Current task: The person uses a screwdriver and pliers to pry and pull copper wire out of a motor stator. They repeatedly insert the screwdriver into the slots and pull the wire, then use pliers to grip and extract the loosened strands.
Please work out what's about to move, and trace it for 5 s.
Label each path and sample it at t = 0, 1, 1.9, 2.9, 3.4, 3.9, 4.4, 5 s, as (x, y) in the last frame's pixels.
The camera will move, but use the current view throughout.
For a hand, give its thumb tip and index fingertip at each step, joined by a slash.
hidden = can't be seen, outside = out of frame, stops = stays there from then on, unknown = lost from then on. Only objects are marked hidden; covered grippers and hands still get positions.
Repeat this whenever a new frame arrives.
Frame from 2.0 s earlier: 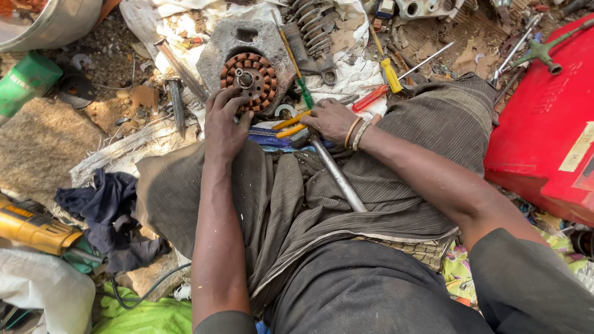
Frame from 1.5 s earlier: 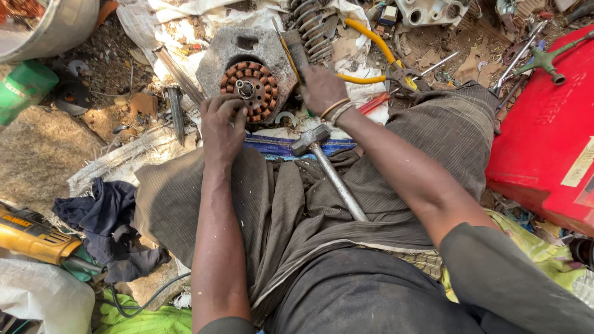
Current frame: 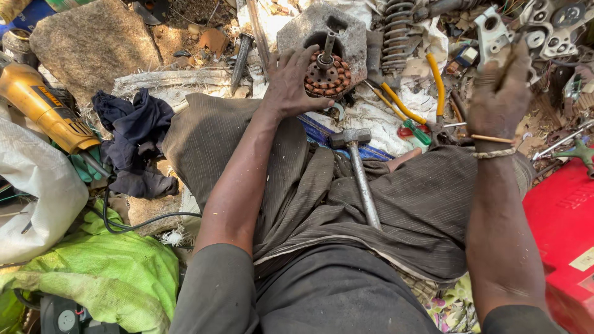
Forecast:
copper-wound motor stator: (326, 74) (324, 60) (319, 62) (325, 60) (322, 64) (320, 63) (325, 46) (324, 62)
long yellow-handled screwdriver: (509, 61) (398, 100) (354, 118) (387, 83) (387, 78) (349, 117) (377, 6) (382, 111)
left hand: (331, 110)/(314, 48) (330, 73)/(313, 51) (329, 71)/(313, 58) (333, 78)/(315, 58) (332, 79)/(317, 57) (334, 77)/(313, 54) (326, 65)/(317, 51) (318, 51)/(318, 60)
right hand: (480, 66)/(509, 43) (420, 120)/(425, 114) (352, 138)/(359, 127) (401, 95)/(403, 77) (397, 89)/(404, 79) (354, 125)/(361, 108) (401, 41)/(394, 35) (403, 134)/(405, 117)

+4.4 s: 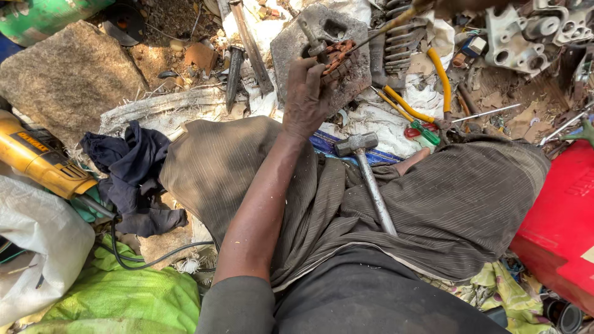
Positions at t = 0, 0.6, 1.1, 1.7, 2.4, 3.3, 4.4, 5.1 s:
copper-wound motor stator: (332, 61) (334, 82) (333, 79) (333, 83) (332, 86) (329, 84) (332, 81) (335, 85)
long yellow-handled screwdriver: (394, 22) (402, 133) (413, 68) (405, 138) (405, 132) (382, 140) (399, 129) (403, 135)
left hand: (333, 80)/(324, 68) (327, 71)/(327, 79) (327, 75)/(324, 88) (307, 70)/(310, 85) (309, 67)/(313, 83) (313, 65)/(314, 78) (327, 68)/(324, 73) (319, 66)/(320, 79)
right hand: (424, 61)/(413, 50) (428, 158)/(428, 138) (453, 91)/(444, 80) (428, 165)/(427, 145) (431, 158)/(429, 139) (391, 166)/(393, 145) (421, 160)/(425, 139) (426, 161)/(429, 141)

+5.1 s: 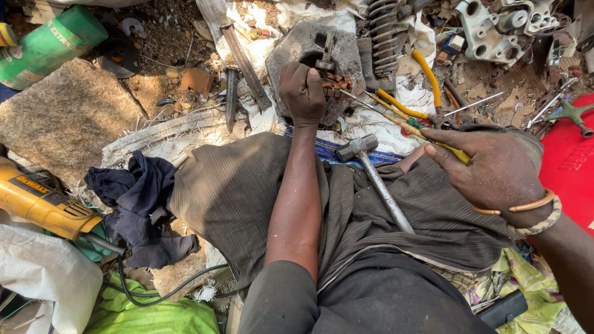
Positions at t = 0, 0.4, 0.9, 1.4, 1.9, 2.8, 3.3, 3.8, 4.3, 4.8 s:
copper-wound motor stator: (329, 83) (332, 78) (328, 65) (333, 76) (331, 78) (326, 82) (329, 84) (327, 89) (330, 81) (331, 75)
long yellow-handled screwdriver: (405, 125) (395, 112) (389, 9) (376, 136) (411, 104) (403, 120) (413, 121) (410, 107) (377, 134) (373, 90)
right hand: (431, 149)/(431, 129) (415, 126)/(412, 107) (411, 55)/(408, 43) (381, 159)/(389, 140) (432, 120)/(439, 104) (429, 145)/(433, 131) (438, 147)/(442, 132) (433, 125)/(439, 114) (384, 187)/(393, 160) (393, 112)/(414, 89)

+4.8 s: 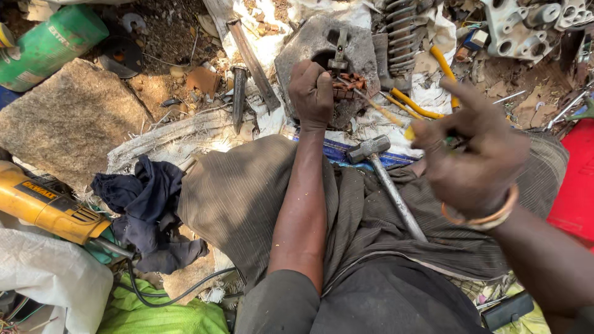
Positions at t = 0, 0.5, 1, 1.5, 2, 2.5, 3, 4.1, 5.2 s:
copper-wound motor stator: (344, 85) (346, 92) (348, 90) (355, 82) (352, 77) (348, 81) (349, 79) (360, 83) (351, 79)
long yellow-handled screwdriver: (390, 116) (416, 67) (437, 119) (447, 58) (491, 48) (475, 91) (474, 81) (481, 18) (423, 35)
left hand: (326, 76)/(321, 86) (321, 63)/(322, 80) (343, 58)/(339, 71) (354, 58)/(347, 67) (331, 51)/(332, 58) (340, 51)/(331, 64) (341, 50)/(331, 63) (356, 50)/(349, 64) (345, 41)/(336, 56)
right hand: (410, 140)/(434, 118) outside (566, 103)/(496, 103) outside/(545, 15) outside/(574, 10) outside/(543, 86) outside/(542, 88) outside outside/(498, 4)

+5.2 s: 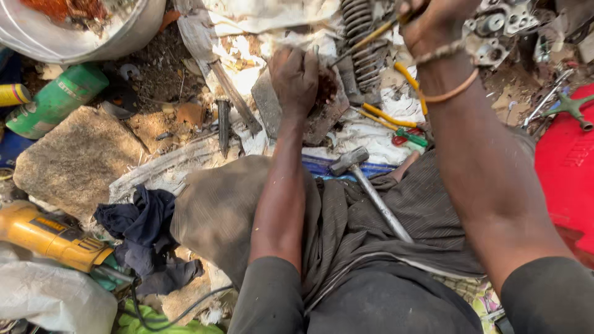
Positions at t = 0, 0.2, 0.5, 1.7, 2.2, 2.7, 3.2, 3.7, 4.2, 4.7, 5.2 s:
copper-wound motor stator: (322, 85) (320, 89) (323, 93) (331, 94) (331, 92) (316, 100) (320, 96) (318, 95) (325, 108) (323, 108) (322, 100)
long yellow-handled screwdriver: (376, 34) (400, 74) (426, 93) (364, 95) (387, 32) (449, 71) (427, 78) (419, 85) (368, 137) (384, 103) (434, 64)
left hand: (310, 52)/(305, 67) (302, 68)/(301, 75) (313, 64)/(310, 70) (318, 67)/(315, 75) (324, 82)/(322, 86) (294, 66)/(297, 68) (310, 71)/(303, 81) (306, 72)/(301, 80) (310, 79)/(313, 83) (308, 86)/(308, 90) (297, 67)/(304, 83)
right hand: outside (486, 45)/(458, 68) (545, 71)/(501, 89) (417, 90)/(397, 80) outside (585, 21)/(535, 54) (560, 49)/(505, 75) (550, 57)/(497, 81) (420, 183)/(402, 181) (446, 88)/(432, 105) outside/(513, 32)

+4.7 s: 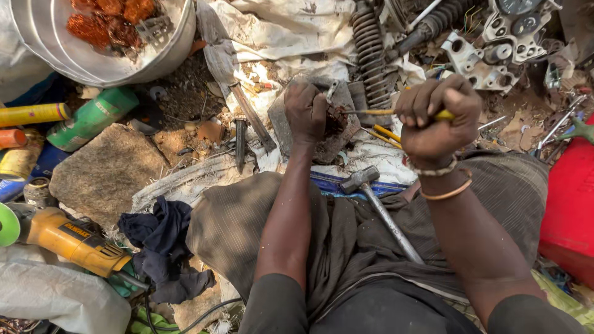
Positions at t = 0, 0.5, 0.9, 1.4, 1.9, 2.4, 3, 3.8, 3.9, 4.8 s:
copper-wound motor stator: (332, 118) (331, 109) (333, 112) (331, 110) (331, 108) (331, 107) (333, 108) (336, 104) (334, 106) (336, 112)
long yellow-handled screwdriver: (390, 112) (438, 78) (425, 96) (429, 94) (428, 95) (429, 97) (385, 103) (395, 47) (379, 47) (440, 107)
left hand: (319, 96)/(319, 100) (310, 78)/(315, 93) (317, 79)/(317, 93) (316, 79)/(314, 94) (317, 79)/(315, 94) (316, 78)/(315, 95) (318, 76)/(318, 90) (323, 75)/(320, 91) (320, 77)/(315, 94) (331, 82)/(324, 94)
right hand: (449, 100)/(436, 116) (547, 14)/(514, 50) (550, 55)/(507, 86) (550, 61)/(504, 95) (545, 69)/(502, 100) (547, 76)/(505, 100) (474, 111)/(439, 120) outside/(460, 16) outside/(454, 8) (561, 88)/(512, 110)

